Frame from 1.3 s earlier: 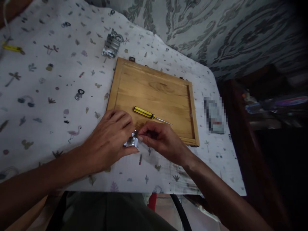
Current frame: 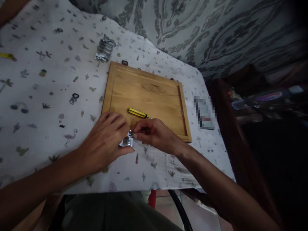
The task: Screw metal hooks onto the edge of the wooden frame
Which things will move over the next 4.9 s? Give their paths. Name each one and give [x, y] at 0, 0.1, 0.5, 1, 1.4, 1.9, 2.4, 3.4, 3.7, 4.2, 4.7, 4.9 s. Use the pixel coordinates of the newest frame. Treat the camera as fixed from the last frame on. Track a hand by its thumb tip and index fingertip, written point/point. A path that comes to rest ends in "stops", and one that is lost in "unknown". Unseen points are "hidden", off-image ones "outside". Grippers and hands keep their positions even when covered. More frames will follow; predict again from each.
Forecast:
right hand: [132, 135]/[135, 138] [132, 136]/[135, 138] [131, 135]/[134, 139] [125, 135]/[135, 138] [135, 133]/[140, 139] [138, 138]/[136, 138] [134, 137]/[131, 137] [135, 136]/[132, 135] [135, 137]/[130, 137] [139, 138]/[132, 137] [137, 139]/[130, 140] [135, 139]/[129, 139]

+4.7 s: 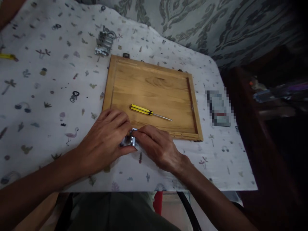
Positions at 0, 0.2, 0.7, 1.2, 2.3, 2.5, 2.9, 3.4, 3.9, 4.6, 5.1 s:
right hand: [139, 138]/[132, 139] [137, 138]/[131, 137] [137, 138]/[132, 133] [145, 127]/[141, 125] [138, 136]/[133, 135] [138, 136]/[132, 135] [137, 137]/[130, 137] [136, 138]/[130, 135] [136, 137]/[131, 135] [137, 137]/[134, 137] [136, 135]/[135, 138]

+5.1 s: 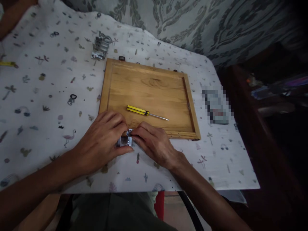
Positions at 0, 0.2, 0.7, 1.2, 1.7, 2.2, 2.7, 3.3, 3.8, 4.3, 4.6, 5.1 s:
right hand: [132, 136]/[132, 138] [132, 136]/[132, 138] [132, 136]/[134, 138] [128, 134]/[132, 138] [125, 135]/[133, 139] [122, 137]/[133, 139] [125, 136]/[134, 138] [126, 134]/[133, 138] [127, 133]/[137, 138] [138, 162]/[134, 153] [125, 177]/[121, 166] [115, 172]/[121, 152]

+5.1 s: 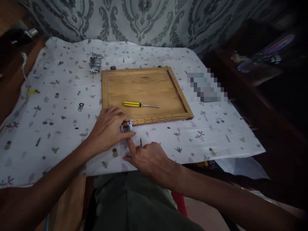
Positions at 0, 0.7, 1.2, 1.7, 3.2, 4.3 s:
small screw: hidden hidden [139, 139] [140, 136] [131, 120] [131, 122]
right hand: [125, 157]/[127, 142] [136, 152]/[134, 138] [145, 140]/[140, 137] [141, 136]/[142, 138] [131, 122]/[132, 122] [132, 123]/[130, 126]

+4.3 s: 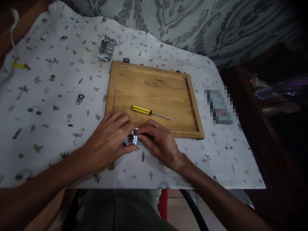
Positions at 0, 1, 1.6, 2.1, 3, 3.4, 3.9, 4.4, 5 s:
yellow and black screwdriver: [149, 112] [149, 112] [149, 112] [147, 111] [177, 116] [172, 116] [166, 124] [164, 126] [164, 125]
right hand: [138, 134]/[135, 136] [137, 134]/[135, 138] [145, 131]/[142, 123] [148, 113]/[143, 111] [177, 117]/[181, 120] [170, 119]/[175, 118] [156, 133]/[172, 125] [152, 132]/[159, 127] [158, 130]/[155, 113]

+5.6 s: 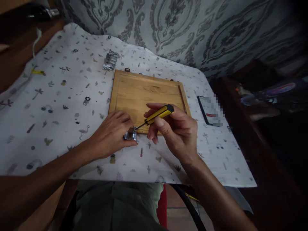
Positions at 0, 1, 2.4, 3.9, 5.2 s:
yellow and black screwdriver: [154, 117] [150, 114] [154, 114] [163, 116] [149, 117]
right hand: [152, 118]/[148, 108] [145, 120]/[144, 108] [143, 121]/[153, 112] [152, 128]/[153, 117] [147, 134]/[140, 131]

